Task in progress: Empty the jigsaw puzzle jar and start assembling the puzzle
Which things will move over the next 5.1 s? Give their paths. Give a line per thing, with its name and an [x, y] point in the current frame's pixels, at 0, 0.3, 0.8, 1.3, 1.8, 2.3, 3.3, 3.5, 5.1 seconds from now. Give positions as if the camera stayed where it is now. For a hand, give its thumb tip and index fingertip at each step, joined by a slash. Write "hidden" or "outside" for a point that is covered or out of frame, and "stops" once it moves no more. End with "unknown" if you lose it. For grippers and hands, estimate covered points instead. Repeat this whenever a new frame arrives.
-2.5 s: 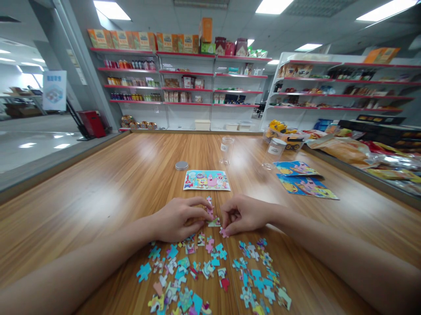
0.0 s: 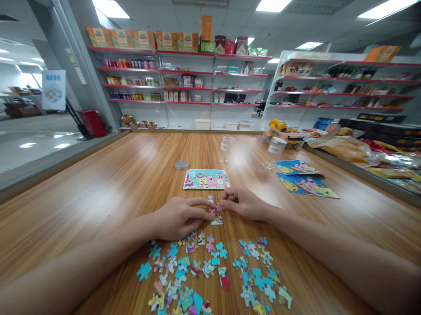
left hand: [202, 221]/[216, 222] [202, 221]/[215, 222] [202, 221]/[215, 222] [203, 221]/[216, 222] [202, 215]/[214, 211] [203, 216]/[215, 212] [174, 172]/[162, 184] [172, 170]/[159, 181] [175, 173]/[161, 182]
right hand: [219, 205]/[224, 208] [219, 209]/[222, 211] [218, 210]/[222, 210] [224, 202]/[217, 204] [219, 227]/[215, 219] [219, 226]/[213, 218] [226, 185]/[236, 194] [226, 182]/[235, 191] unknown

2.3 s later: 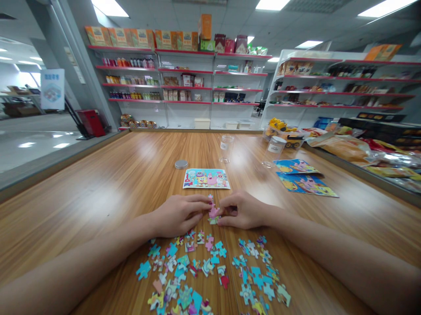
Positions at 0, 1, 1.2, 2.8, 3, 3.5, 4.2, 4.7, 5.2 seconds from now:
left hand: [202, 215]/[214, 211] [174, 172]/[161, 183] [172, 170]/[158, 181] [174, 172]/[161, 181] [173, 171]/[160, 180] [176, 171]/[162, 181] [152, 164]/[141, 176] [102, 164]/[106, 180] [72, 170]/[111, 178]
right hand: [218, 225]/[212, 217] [226, 184]/[235, 193] [225, 182]/[235, 190] unknown

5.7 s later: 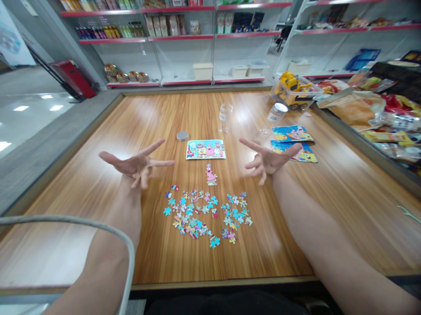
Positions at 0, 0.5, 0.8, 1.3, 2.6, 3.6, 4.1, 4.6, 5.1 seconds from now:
left hand: [98, 150]/[153, 151] [76, 176]/[114, 167] [118, 157]/[127, 169] [88, 156]/[114, 166] [189, 157]/[191, 160] [199, 172]/[202, 174] stops
right hand: [300, 149]/[241, 144] [308, 162]/[291, 163] [297, 161]/[287, 167] unknown

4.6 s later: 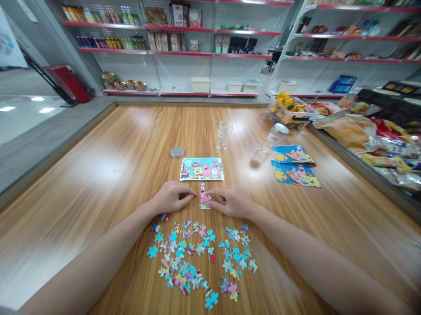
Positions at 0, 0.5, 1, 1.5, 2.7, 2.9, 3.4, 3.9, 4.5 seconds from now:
pale green multicolored puzzle piece: [195, 227] [195, 227] [195, 227] [195, 227] [198, 209] [197, 207] stops
left hand: [192, 196]/[196, 198] [192, 197]/[194, 199] [193, 199]/[195, 201] [196, 205]/[197, 207] [196, 214]/[196, 207] [196, 212]/[199, 205] [196, 211]/[197, 208] [196, 206]/[195, 205] [199, 204]/[199, 200]
right hand: [208, 203]/[206, 195] [211, 202]/[217, 205] [213, 205]/[216, 208] [213, 204]/[217, 208] [210, 205]/[206, 204] [210, 204]/[206, 203] stops

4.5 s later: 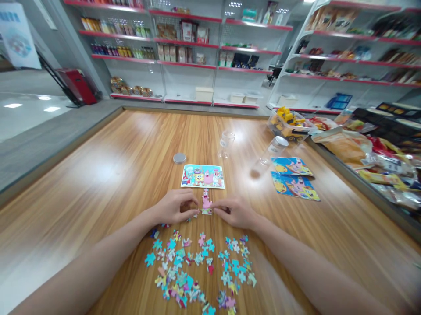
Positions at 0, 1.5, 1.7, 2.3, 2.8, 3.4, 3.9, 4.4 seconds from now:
left hand: [199, 212]/[199, 207] [200, 212]/[200, 205] [200, 213]/[201, 206] [196, 210]/[203, 211] [195, 209]/[203, 211] [192, 214]/[200, 216] [194, 216]/[200, 219] [192, 193]/[196, 193]
right hand: [213, 209]/[207, 208] [212, 209]/[206, 209] [212, 209]/[206, 208] [215, 209]/[210, 211] [216, 209]/[213, 212] [217, 209]/[219, 214] [217, 211]/[211, 214] [212, 212]/[207, 204]

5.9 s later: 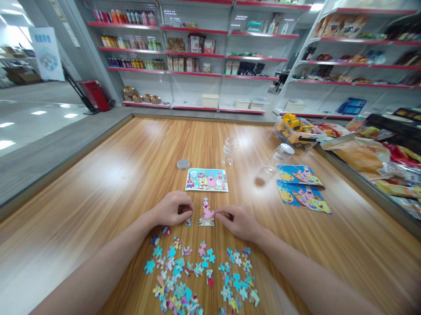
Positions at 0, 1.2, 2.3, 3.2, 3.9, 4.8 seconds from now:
pink puzzle piece: [203, 249] [204, 247] [205, 241] stops
left hand: [191, 212]/[191, 215] [191, 213]/[191, 215] [190, 213]/[191, 215] [196, 241]/[196, 243] [199, 226]/[192, 229] [198, 231]/[198, 231]
right hand: [218, 215]/[215, 217] [209, 246]/[203, 251] [210, 236]/[213, 240] [216, 249]/[220, 242] [212, 239]/[225, 237] [212, 257]/[228, 246]

